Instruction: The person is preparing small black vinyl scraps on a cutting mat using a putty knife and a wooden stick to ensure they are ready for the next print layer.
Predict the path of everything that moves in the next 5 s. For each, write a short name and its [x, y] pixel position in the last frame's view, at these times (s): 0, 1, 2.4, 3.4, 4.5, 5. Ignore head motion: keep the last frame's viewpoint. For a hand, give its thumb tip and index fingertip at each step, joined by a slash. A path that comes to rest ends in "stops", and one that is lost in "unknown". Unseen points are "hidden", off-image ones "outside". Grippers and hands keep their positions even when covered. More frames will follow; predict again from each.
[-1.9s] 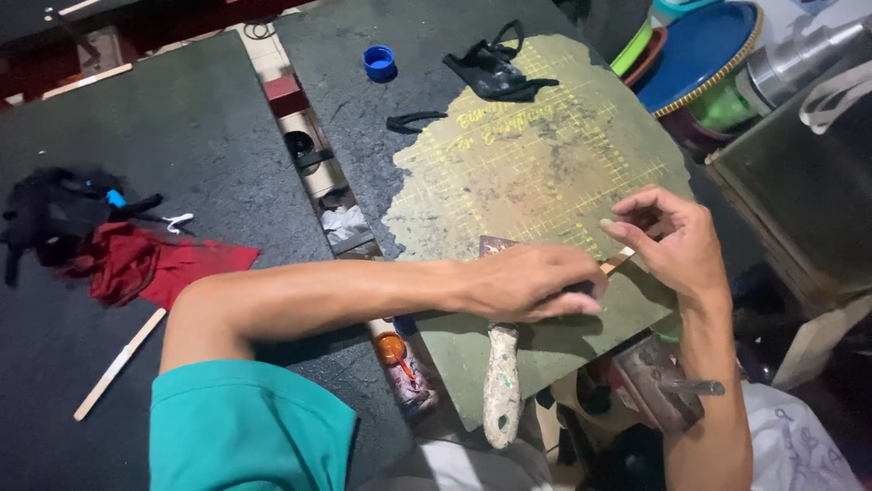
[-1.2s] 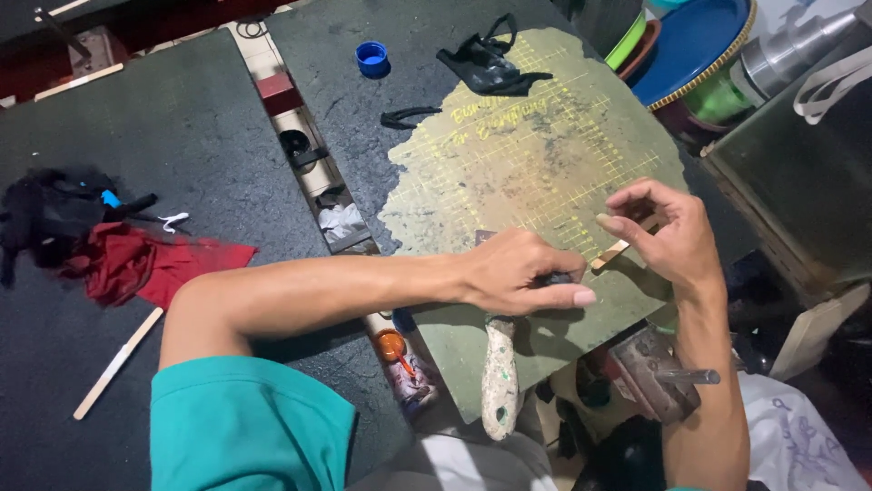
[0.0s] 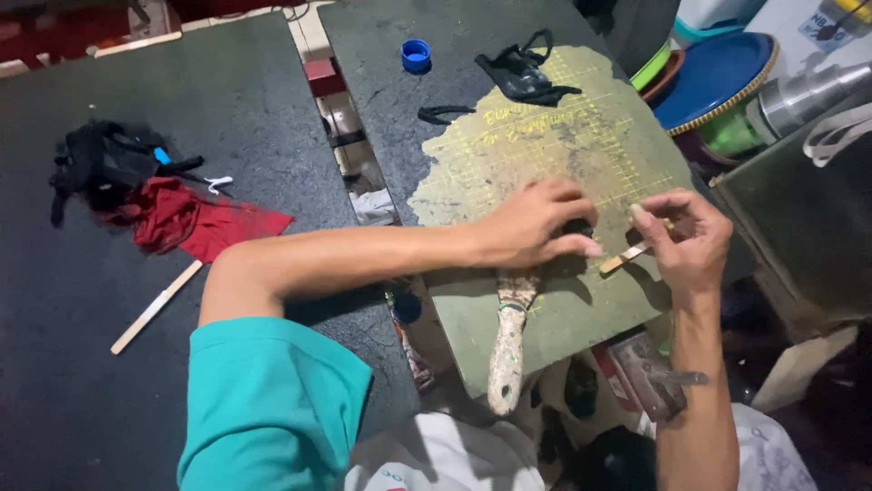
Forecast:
putty knife with paint-speckled white handle: [512, 316] [512, 316] [556, 308] [554, 308] [480, 307] [463, 304]
blue bottle cap: [416, 56] [416, 56] [430, 89] [446, 150] [451, 160] [451, 160]
small crumpled ball of black scraps: [576, 228] [513, 161] stops
left hand: [596, 249]/[592, 225] [483, 156]/[500, 127] [435, 111]/[424, 70] [443, 176]/[451, 130] [428, 239]/[460, 133] [427, 247]/[461, 135]
right hand: [631, 214]/[639, 213] [555, 306]/[505, 280] [553, 271]/[539, 273] [567, 265]/[521, 249] [467, 280]/[422, 260] [455, 272]/[414, 254]

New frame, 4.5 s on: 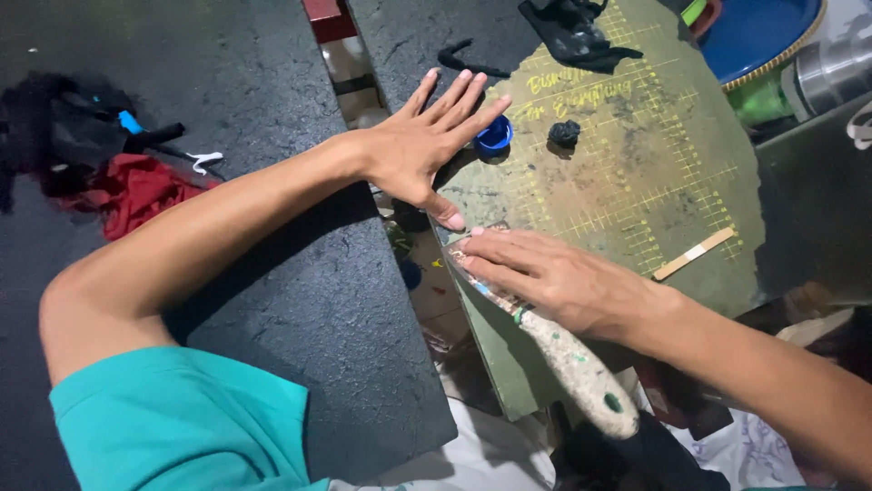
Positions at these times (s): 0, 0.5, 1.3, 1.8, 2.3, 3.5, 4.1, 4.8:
putty knife with paint-speckled white handle: [537, 327] [521, 329] [525, 331] [523, 322] [522, 333] [516, 327] [513, 327] [515, 320]
right hand: [511, 284]/[464, 265] [501, 278]/[455, 257] [498, 285]/[455, 262] [497, 281]/[453, 259] [499, 289]/[456, 265] [495, 282]/[451, 261] [488, 280]/[445, 258] [491, 274]/[450, 253]

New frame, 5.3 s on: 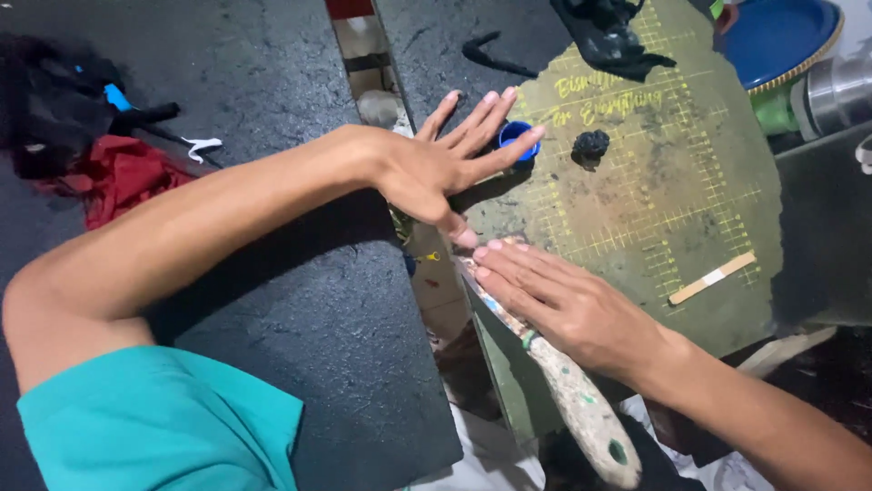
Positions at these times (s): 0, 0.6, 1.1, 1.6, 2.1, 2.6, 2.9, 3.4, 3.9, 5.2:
putty knife with paint-speckled white handle: [544, 353] [539, 343] [534, 349] [543, 340] [568, 338] [576, 322] [578, 317] [594, 305] [589, 296] [617, 280]
left hand: [478, 235]/[542, 134] [471, 224]/[543, 140] [473, 226]/[544, 144] [474, 226]/[544, 144] [475, 215]/[545, 141] [472, 219]/[544, 140] [473, 218]/[545, 140] [468, 218]/[545, 139] [468, 218]/[547, 139] [489, 228]/[553, 139]
right hand: [519, 296]/[476, 274] [514, 295]/[473, 266] [512, 298]/[467, 271] [519, 297]/[473, 265] [533, 293]/[488, 264] [535, 284]/[493, 255] [546, 282]/[499, 257] [549, 283]/[504, 254] [533, 277]/[493, 251] [555, 276]/[521, 245]

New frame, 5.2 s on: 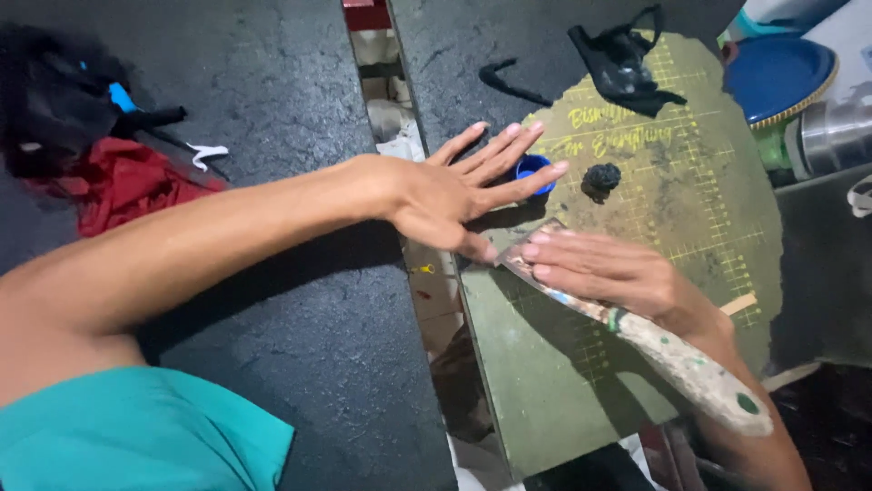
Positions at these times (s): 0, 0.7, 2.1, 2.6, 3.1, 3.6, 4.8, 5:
putty knife with paint-speckled white handle: [628, 326] [598, 347] [548, 376] [545, 376] [541, 374] [542, 370] [554, 368] [541, 370]
left hand: [495, 257]/[565, 173] [486, 249]/[568, 192] [479, 258]/[570, 196] [468, 257]/[568, 197] [464, 256]/[569, 194] [477, 245]/[568, 190] stops
right hand: [564, 316]/[531, 281] [537, 324]/[508, 295] [520, 323]/[481, 300] [518, 322]/[482, 300] [514, 317]/[481, 294] stops

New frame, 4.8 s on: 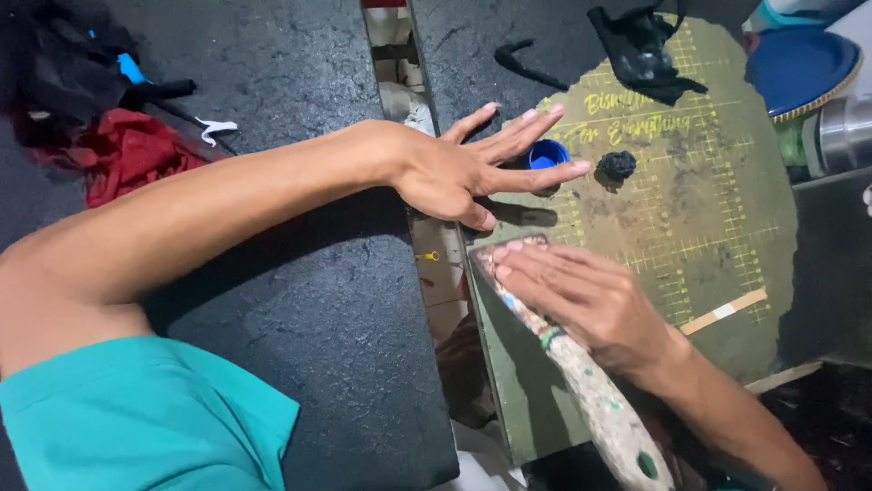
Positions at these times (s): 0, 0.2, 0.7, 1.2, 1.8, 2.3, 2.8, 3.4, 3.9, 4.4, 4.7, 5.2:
putty knife with paint-speckled white handle: [563, 349] [549, 351] [549, 348] [563, 345] [564, 343] [580, 333] [577, 321] [585, 313] [583, 307] [572, 319] [592, 318] [580, 322]
left hand: [489, 221]/[586, 167] [492, 222]/[583, 169] [494, 217]/[584, 165] [495, 212]/[585, 160] [498, 210]/[588, 153] [497, 207]/[587, 148] stops
right hand: [530, 293]/[497, 272] [525, 296]/[492, 274] [524, 292]/[493, 270] [527, 287]/[499, 265] [529, 296]/[499, 266] [536, 294]/[507, 262] [532, 279]/[508, 254] [538, 274]/[511, 250] [530, 269]/[506, 247] [518, 279]/[494, 259] [528, 281]/[507, 260] [527, 279]/[503, 255]

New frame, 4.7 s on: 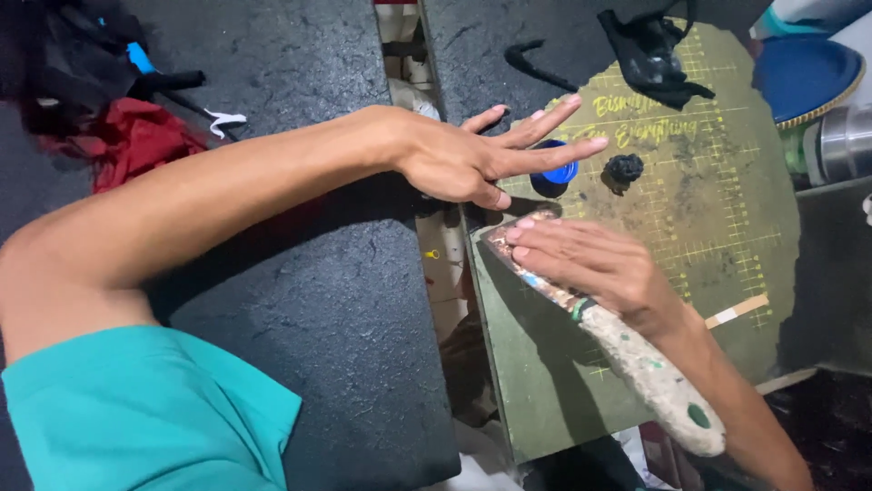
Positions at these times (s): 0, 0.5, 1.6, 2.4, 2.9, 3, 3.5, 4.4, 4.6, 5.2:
putty knife with paint-speckled white handle: [595, 319] [583, 322] [573, 321] [565, 324] [576, 320] [574, 319] [576, 327] [629, 339] [621, 337] [643, 334]
blue bottle cap: [553, 165] [553, 165] [515, 119] [513, 93] stops
left hand: [501, 205]/[599, 148] [499, 204]/[600, 149] [470, 202]/[477, 178] [461, 213]/[482, 209] [472, 215]/[486, 211] [472, 213]/[486, 211] [477, 218]/[494, 210] [489, 238]/[491, 209] [486, 230]/[492, 210] [494, 242]/[488, 203]
right hand: [531, 281]/[512, 259] [531, 279]/[508, 254] [533, 273]/[505, 255] [530, 274]/[503, 253] [531, 284]/[505, 259] [525, 280]/[502, 258] [528, 282]/[504, 268] [553, 295]/[530, 283] [548, 292]/[527, 283] [578, 282]/[553, 262]

